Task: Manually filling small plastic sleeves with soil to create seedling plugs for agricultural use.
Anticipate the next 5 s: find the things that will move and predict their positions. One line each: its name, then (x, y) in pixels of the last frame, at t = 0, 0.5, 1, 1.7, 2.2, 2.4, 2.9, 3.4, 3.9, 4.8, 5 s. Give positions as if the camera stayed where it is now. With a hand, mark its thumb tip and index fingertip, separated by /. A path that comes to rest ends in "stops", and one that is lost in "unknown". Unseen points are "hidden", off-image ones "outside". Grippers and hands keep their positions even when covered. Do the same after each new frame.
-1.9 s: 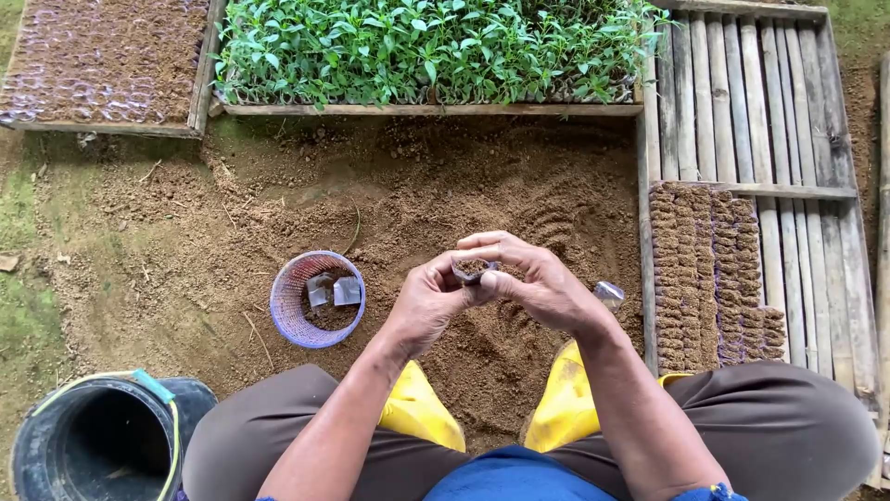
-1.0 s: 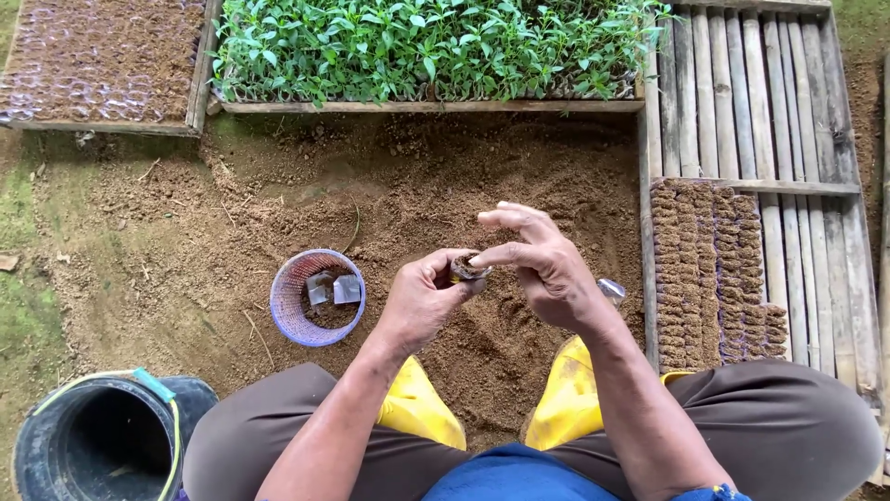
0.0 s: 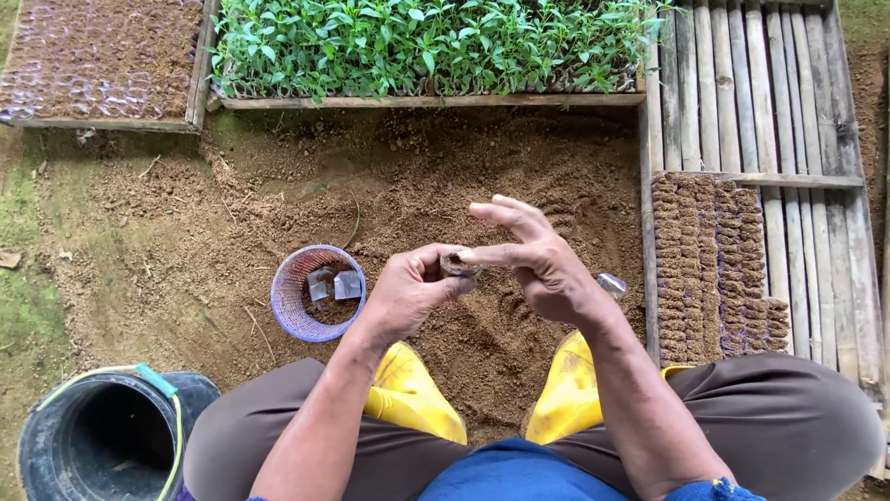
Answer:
soil-filled plastic sleeve: (459, 263) (457, 256) (459, 252) (491, 284) (497, 294) (496, 286) (461, 272) (458, 267) (458, 263) (460, 276) (466, 282)
left hand: (477, 286)/(474, 253) (475, 277)/(469, 241) (471, 271)/(467, 238) (503, 306)/(501, 272) (510, 319)/(507, 299) (510, 315)/(509, 286) (483, 298)/(483, 261) (484, 295)/(484, 257) (483, 293)/(481, 254) (486, 297)/(490, 261) (483, 307)/(485, 260)
right hand: (528, 262)/(460, 255) (487, 305)/(490, 271) (499, 336)/(497, 335) (552, 193)/(551, 238) (510, 226)/(516, 280) (510, 243)/(465, 278) (498, 268)/(443, 265) (500, 276)/(444, 263) (506, 280)/(453, 264) (497, 284)/(446, 270) (503, 288)/(452, 265)

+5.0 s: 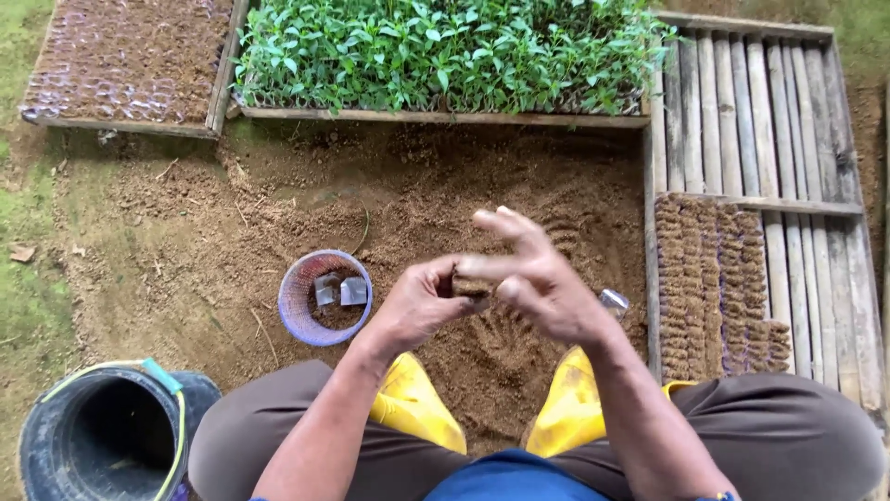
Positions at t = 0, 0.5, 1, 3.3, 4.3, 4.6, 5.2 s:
clear plastic sleeve: (613, 302) (613, 302) (613, 302) (613, 302) (602, 290) (608, 273) (585, 223)
left hand: (487, 309)/(490, 264) (453, 305)/(478, 270) (493, 313)/(476, 234) (466, 280)/(469, 258) (476, 292)/(462, 275) (492, 300)/(483, 285) (515, 283)/(511, 250)
right hand: (509, 288)/(460, 265) (470, 300)/(481, 283) (607, 227)/(602, 232) (767, 319)/(752, 307) (607, 298)/(616, 282) (609, 282)/(610, 284) (589, 210)/(590, 249)

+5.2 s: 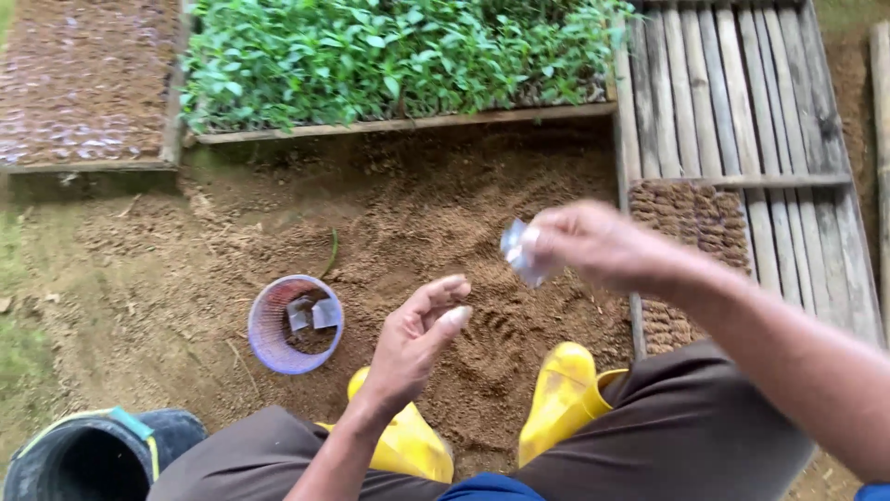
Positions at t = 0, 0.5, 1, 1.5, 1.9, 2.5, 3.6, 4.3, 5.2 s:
clear plastic sleeve: (523, 252) (465, 329) (447, 312) (445, 328) (446, 315) (483, 260) (465, 301) (460, 307) (453, 295)
clear plastic sleeve: hidden hidden hidden hidden (452, 350) (312, 311) (321, 311) stops
left hand: (463, 316)/(460, 279) (436, 334)/(440, 325) (438, 320)/(437, 310) (435, 314)/(444, 330) (443, 319)/(444, 333) (300, 316)/(303, 316) (457, 286)/(459, 286) (444, 280)/(452, 316) (442, 280)/(445, 283)
right hand: (526, 237)/(534, 277) (448, 312)/(470, 338) (444, 306)/(443, 307) (439, 306)/(445, 324) (443, 289)/(446, 325) (493, 243)/(478, 267) (456, 283)/(460, 292) (455, 277)/(463, 312) (453, 290)/(456, 294)

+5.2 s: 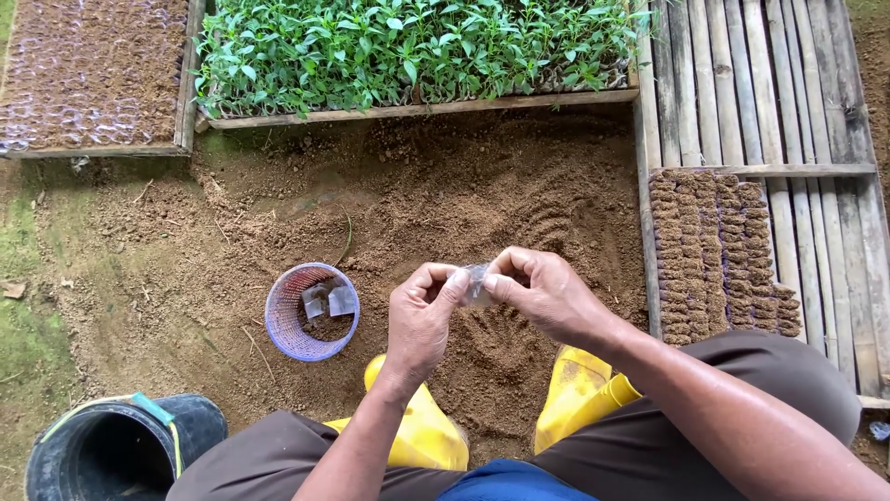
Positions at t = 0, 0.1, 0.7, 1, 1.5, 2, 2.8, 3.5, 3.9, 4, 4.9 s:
clear plastic sleeve: (476, 285) (477, 286) (483, 276) (481, 280) (485, 282) (472, 270) (484, 265) (483, 263) (474, 269) stops
left hand: (466, 271)/(468, 274) (467, 270)/(469, 275) (473, 276)/(479, 267) (480, 278)/(478, 275) (476, 282)/(474, 288) (465, 277)/(461, 284) (462, 280)/(474, 258) (455, 279)/(465, 250) (451, 278)/(470, 253) (449, 278)/(469, 253) (429, 283)/(453, 260)
right hand: (477, 280)/(480, 284) (476, 278)/(478, 281) (489, 256)/(488, 273) (483, 264)/(483, 281) (481, 271)/(479, 281) (495, 257)/(486, 264) (493, 259)/(491, 264) (498, 255)/(494, 262) (491, 266)/(491, 271) (491, 265)/(491, 270) (489, 241)/(478, 244)

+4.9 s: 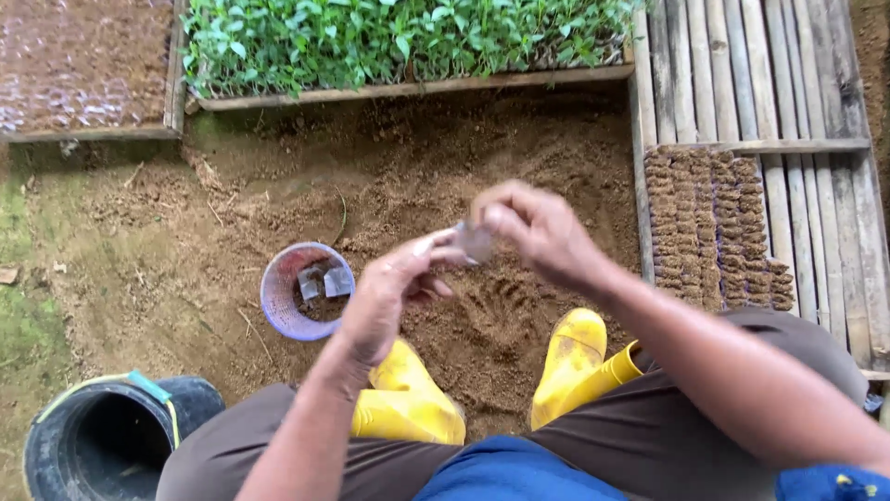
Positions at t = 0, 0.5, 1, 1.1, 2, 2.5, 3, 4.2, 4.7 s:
clear plastic sleeve: (473, 242) (397, 210) (429, 183) (433, 177) (456, 204) (520, 247) (508, 246) (503, 242) (490, 246)
left hand: (426, 249)/(451, 228) (376, 235)/(386, 216) (426, 212)/(427, 187) (430, 207)/(431, 181) (475, 234)/(463, 216) (529, 279)/(521, 251) (519, 273)/(515, 247) (511, 272)/(511, 244) (503, 276)/(487, 256)
right hand: (487, 207)/(476, 212) (507, 204)/(509, 186) (447, 219)/(456, 188) (443, 222)/(454, 196) (496, 106)/(488, 138) (551, 141)/(549, 178) (515, 167)/(523, 202) (501, 192)/(488, 209) (518, 225)/(483, 241)

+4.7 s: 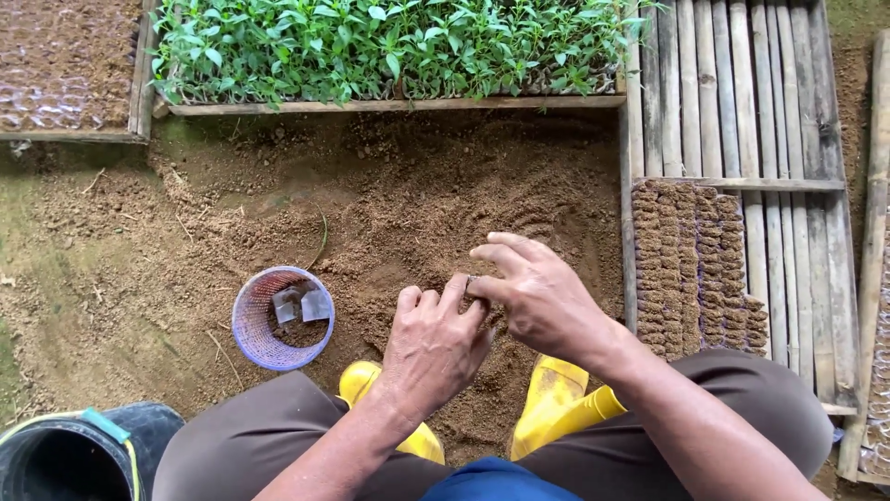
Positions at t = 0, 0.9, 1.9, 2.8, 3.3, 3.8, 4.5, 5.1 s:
clear plastic sleeve: (480, 298) (469, 282) (467, 300) (432, 277) (424, 264) (451, 288) (495, 326) (495, 329)
left hand: (492, 329)/(476, 305) (453, 308)/(447, 256) (477, 322)/(487, 280) (452, 283)/(449, 252) (440, 274)/(438, 239) (467, 313)/(465, 270) (506, 346)/(513, 309) (507, 348)/(509, 315)
right hand: (510, 279)/(473, 293) (482, 290)/(462, 268) (468, 313)/(449, 287) (474, 285)/(478, 258) (459, 285)/(462, 284) (507, 169)/(507, 217) (540, 228)/(549, 289) (519, 246)/(524, 314)

